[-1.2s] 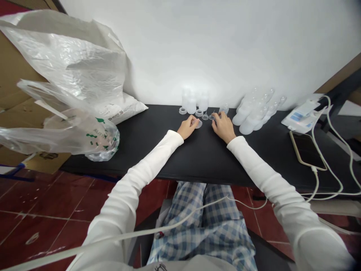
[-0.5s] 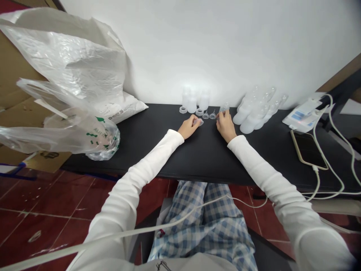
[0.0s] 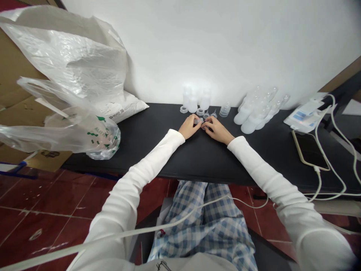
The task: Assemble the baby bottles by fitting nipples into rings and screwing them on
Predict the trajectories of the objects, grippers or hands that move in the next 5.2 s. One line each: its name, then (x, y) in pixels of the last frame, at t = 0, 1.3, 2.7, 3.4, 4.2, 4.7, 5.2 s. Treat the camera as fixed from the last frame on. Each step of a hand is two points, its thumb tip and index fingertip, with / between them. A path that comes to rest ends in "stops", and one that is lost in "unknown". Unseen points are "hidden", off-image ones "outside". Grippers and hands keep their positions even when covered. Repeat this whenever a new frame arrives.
left hand: (200, 123)/(198, 122) (202, 117)/(201, 118) (206, 124)/(204, 123) (204, 125)/(200, 120) (205, 120)/(201, 118) stops
right hand: (204, 128)/(200, 128) (202, 122)/(205, 123) (202, 125)/(206, 123) (202, 123)/(207, 119) (202, 122)/(204, 123) (203, 121)/(208, 127) (204, 121)/(206, 126)

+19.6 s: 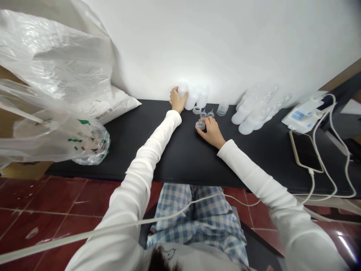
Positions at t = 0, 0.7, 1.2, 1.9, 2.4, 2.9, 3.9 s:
translucent screw ring: (200, 125) (201, 122) (206, 117) (202, 122) (202, 126) (202, 123) (205, 124)
clear silicone nipple: (200, 125) (203, 122) (210, 118) hidden hidden hidden hidden
frosted baby bottle: (183, 93) (182, 102) (193, 116) (191, 121) (193, 125) (192, 122) (196, 124)
left hand: (186, 94)/(179, 87) (188, 107)/(181, 93) (191, 124)/(194, 112) (194, 129)/(196, 117) (196, 134)/(197, 120) (196, 130)/(196, 117) (199, 133)/(201, 117)
right hand: (197, 127)/(199, 122) (197, 124)/(201, 120) (204, 121)/(209, 116) (203, 125)/(199, 126) (203, 123)/(203, 125) (199, 131)/(199, 118) (205, 123)/(204, 122)

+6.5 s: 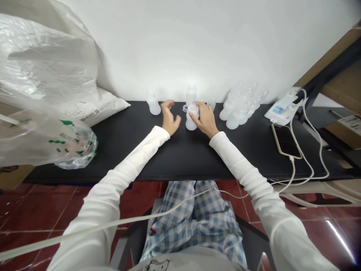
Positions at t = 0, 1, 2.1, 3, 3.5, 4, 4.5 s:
translucent screw ring: (193, 110) (195, 114) (192, 116) (195, 118) stops
clear silicone nipple: (194, 108) (201, 113) (198, 117) (200, 118) stops
frosted baby bottle: (192, 120) (183, 115) stops
clear bottle cap: (212, 104) (213, 103) (202, 118) stops
left hand: (178, 115)/(172, 100) (182, 109)/(178, 110) (176, 105)/(172, 110) (183, 109)/(180, 112) (183, 110)/(179, 111) (180, 108)/(178, 115) (183, 113)/(177, 112)
right hand: (190, 112)/(191, 102) (208, 107)/(207, 99) (194, 122)/(196, 113) (200, 113)/(200, 117) (200, 114)/(199, 115) (193, 122)/(197, 121) (195, 126)/(200, 115)

